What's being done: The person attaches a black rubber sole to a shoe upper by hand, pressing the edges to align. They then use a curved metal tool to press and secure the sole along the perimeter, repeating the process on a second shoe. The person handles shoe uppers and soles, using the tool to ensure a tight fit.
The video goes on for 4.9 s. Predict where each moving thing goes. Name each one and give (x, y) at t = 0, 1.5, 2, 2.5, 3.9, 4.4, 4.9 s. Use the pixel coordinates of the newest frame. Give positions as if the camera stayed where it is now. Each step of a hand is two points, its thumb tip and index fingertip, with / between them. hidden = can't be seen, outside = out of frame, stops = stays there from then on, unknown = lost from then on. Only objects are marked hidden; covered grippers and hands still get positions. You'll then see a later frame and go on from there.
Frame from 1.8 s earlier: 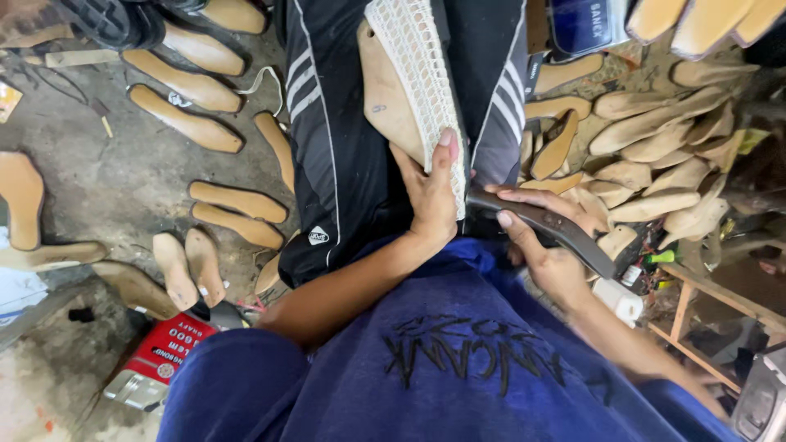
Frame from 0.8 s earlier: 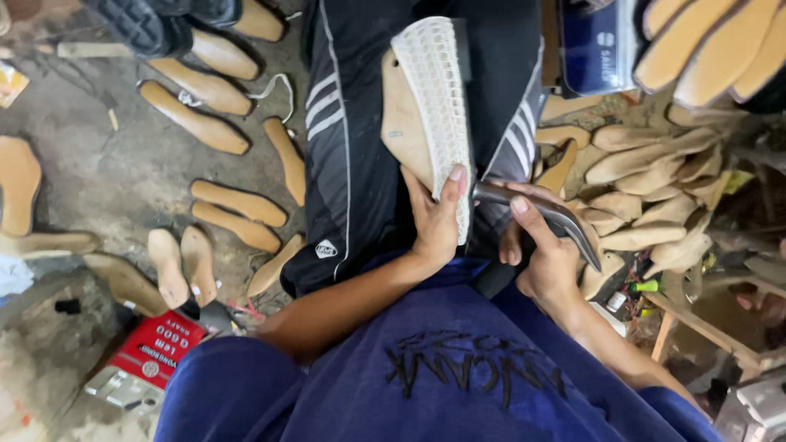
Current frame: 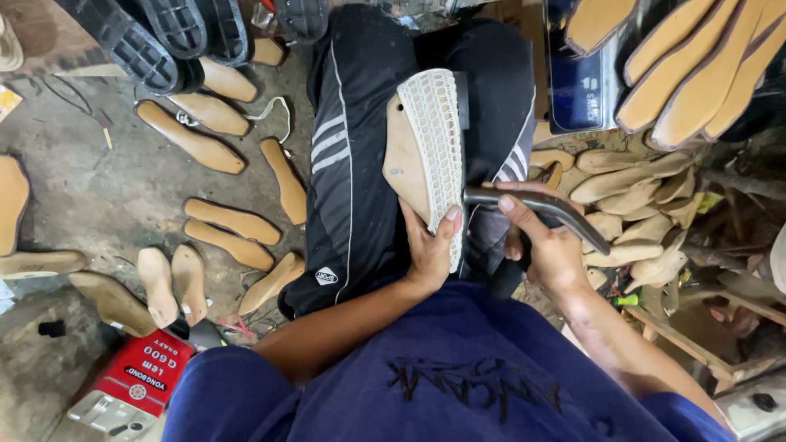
white crochet shoe with black sole on a wooden last: (427, 157) (431, 86) (471, 21) (450, 85) (419, 194) (427, 187) (428, 184)
curved metal cobbler's hammer with black handle: (540, 206) (452, 314) (452, 314) (452, 314) (532, 193) (529, 182) (534, 175)
left hand: (453, 211)/(414, 177) (409, 106)/(399, 41) outside (431, 101)/(421, 3) (438, 135)/(447, 121) (445, 138)/(451, 121) (444, 141)/(450, 124)
right hand: (504, 204)/(499, 191) (591, 253)/(591, 228) unknown

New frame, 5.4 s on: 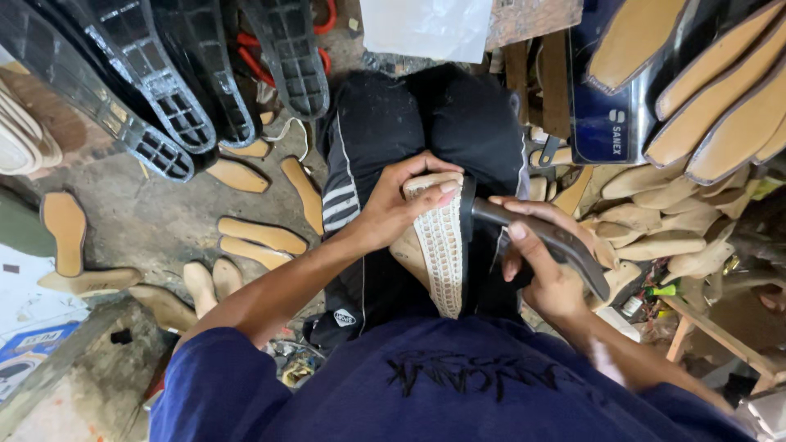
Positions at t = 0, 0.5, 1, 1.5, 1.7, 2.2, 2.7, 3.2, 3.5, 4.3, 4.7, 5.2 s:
white crochet shoe with black sole on a wooden last: (437, 241) (437, 243) (455, 298) (467, 328) (472, 323) (469, 312) (455, 298) (449, 296) (441, 333) (436, 197) stops
curved metal cobbler's hammer with black handle: (544, 233) (566, 184) (583, 295) (572, 331) (620, 322) (588, 324) (614, 316) (605, 305) (564, 297) (543, 292) (541, 284) (545, 248)
left hand: (449, 192)/(458, 176) (448, 194)/(454, 181) (434, 273)/(448, 262) (476, 318)/(458, 326) (481, 322)/(465, 331) (477, 336)/(458, 344) (464, 328)/(447, 338) (465, 344)/(456, 349) (440, 357)/(420, 344) (439, 236)/(433, 209) (439, 237)/(434, 215) (441, 242)/(434, 218)
right hand: (516, 230)/(509, 211) (508, 200)/(499, 184) (564, 307)/(549, 280) (554, 344)/(547, 310) (565, 323)/(553, 294) (568, 339)/(553, 309) (562, 332)/(548, 306) (562, 317)/(545, 294) (546, 319)/(527, 295) (506, 294)/(498, 278) (510, 281)/(504, 266) (499, 264)/(494, 248)

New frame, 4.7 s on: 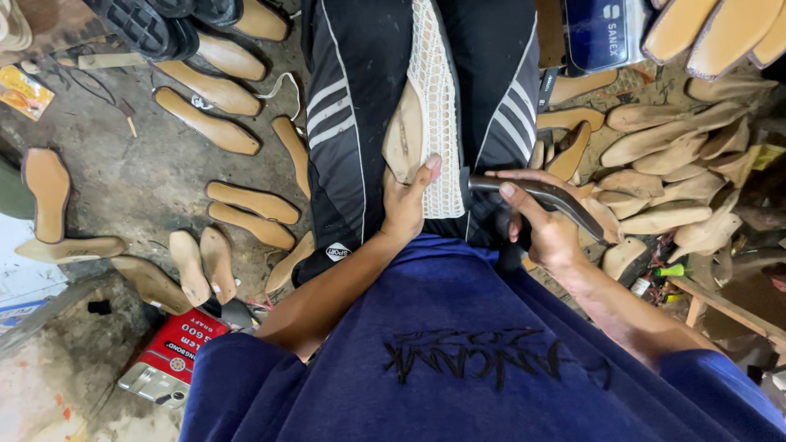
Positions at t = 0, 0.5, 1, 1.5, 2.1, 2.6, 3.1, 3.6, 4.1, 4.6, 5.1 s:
white crochet shoe with black sole on a wooden last: (427, 120) (431, 125) (429, 153) (427, 146) (424, 150) (425, 149) (429, 149) (432, 149) (430, 144) (438, 140) (445, 23)
curved metal cobbler's hammer with black handle: (540, 193) (543, 146) (537, 198) (532, 189) (534, 170) (544, 142) (544, 124) (552, 95) (544, 57) (550, 110) (614, 87)
left hand: (432, 163)/(426, 145) (434, 171)/(427, 150) (431, 193)/(428, 170) (430, 192)/(424, 171) (427, 195)/(436, 169) (430, 196)/(432, 170) (432, 199)/(428, 174) (436, 199)/(428, 171) (435, 188)/(428, 162) (413, 192)/(403, 148) (369, 36)/outside
right hand: (507, 188)/(500, 178) (495, 165)/(490, 153) (508, 197)/(496, 183) (493, 179)/(491, 168) (494, 157)/(489, 144) (499, 135)/(494, 123) (502, 122)/(494, 113) (494, 105)/(490, 92) (485, 70)/(482, 58) (559, 93)/(529, 86) (576, 76)/(569, 54)

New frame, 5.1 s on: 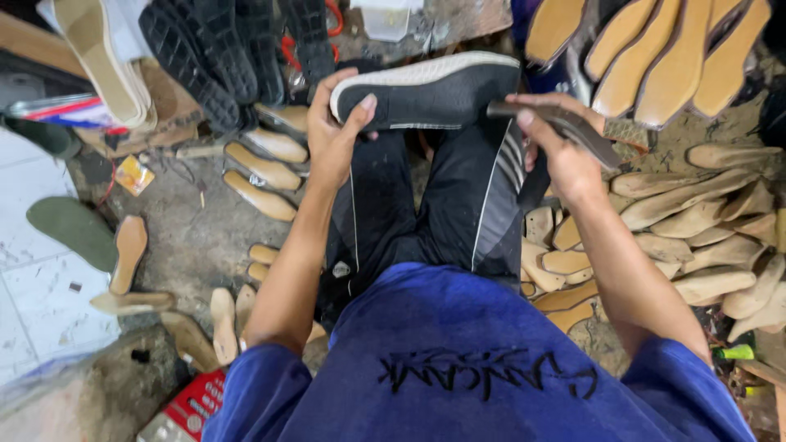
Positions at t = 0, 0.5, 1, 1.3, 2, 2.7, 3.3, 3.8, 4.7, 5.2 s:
white crochet shoe with black sole on a wooden last: (425, 93) (430, 93) (423, 94) (424, 92) (408, 86) (425, 81) stops
curved metal cobbler's hammer with black handle: (555, 123) (550, 125) (539, 121) (514, 102) (475, 72) (440, 112) (586, 124) (510, 126) (615, 119) (543, 113)
left hand: (369, 103)/(354, 74) (372, 81)/(351, 62) (373, 85)/(348, 69) (382, 84)/(355, 67) (375, 72)/(351, 61) (367, 63)/(348, 51) (363, 70)/(346, 57) (359, 71)/(341, 57) stops
right hand: (523, 117)/(516, 104) (507, 112)/(510, 93) (489, 111)/(486, 98) (469, 99)/(460, 79) (425, 93)/(424, 78) (426, 114)/(431, 86) (519, 153)/(515, 136) (488, 151)/(503, 126) (557, 137)/(536, 145) (528, 144)/(530, 141)

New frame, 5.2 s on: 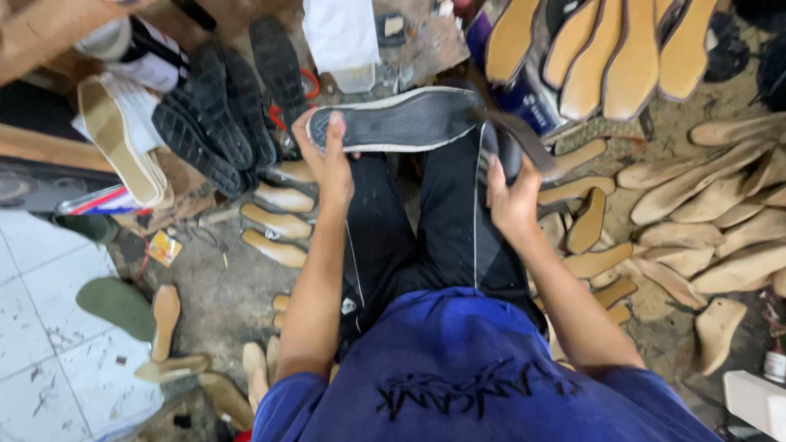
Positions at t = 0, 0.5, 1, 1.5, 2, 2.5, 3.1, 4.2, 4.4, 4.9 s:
white crochet shoe with black sole on a wooden last: (395, 122) (399, 123) (405, 125) (400, 122) (405, 123) (410, 124) (407, 125) (374, 143) (359, 170) (391, 166)
curved metal cobbler's hammer with black handle: (510, 129) (541, 107) (497, 173) (397, 139) (443, 156) (487, 109) (517, 124) (473, 307) stops
left hand: (335, 121)/(318, 112) (324, 119)/(321, 106) (332, 124)/(329, 111) (315, 126)/(334, 113) (320, 126)/(334, 116) (333, 123)/(337, 116) (328, 127)/(332, 121) (392, 200)/(329, 111) (405, 189)/(318, 127) (426, 170)/(343, 127)
right hand: (501, 159)/(505, 156) (508, 149)/(512, 154) (430, 184)/(432, 161) (395, 169)/(410, 162) (414, 170)/(415, 166) (486, 152)/(486, 163) (508, 168)/(506, 180) (416, 180)/(420, 112) (403, 202)/(401, 130) (449, 187)/(424, 145)

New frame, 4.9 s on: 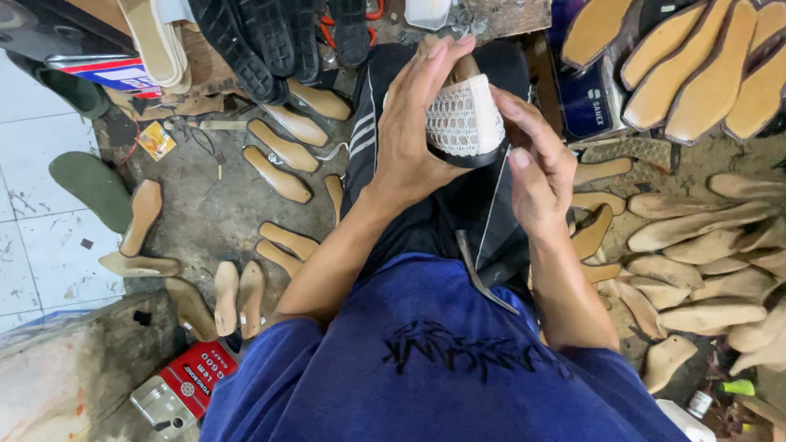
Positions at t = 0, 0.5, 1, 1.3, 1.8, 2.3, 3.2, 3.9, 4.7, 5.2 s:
white crochet shoe with black sole on a wooden last: (464, 113) (508, 108) (503, 107) (509, 109) (525, 130) (579, 184) (520, 70) (457, 92) stops
curved metal cobbler's hammer with black handle: (479, 282) (479, 282) (479, 282) (479, 282) (479, 282) (479, 282) (479, 282) outside (771, 159) (585, 64)
left hand: (494, 130)/(440, 49) (411, 98)/(388, 52) (381, 98)/(384, 64) (391, 97)/(393, 58) (482, 172)/(482, 117) (557, 251)/(587, 214) (491, 131)/(532, 11) (479, 90)/(501, 45) (478, 89)/(498, 43) (479, 90)/(492, 46)
right hand: (519, 154)/(504, 101) (589, 109)/(581, 87) (603, 119)/(580, 96) (605, 126)/(582, 96) (577, 115)/(544, 98) (572, 122)/(550, 104) (506, 243)/(515, 214) (700, 172)/(705, 151) (657, 140)/(646, 131) (546, 117)/(555, 127)

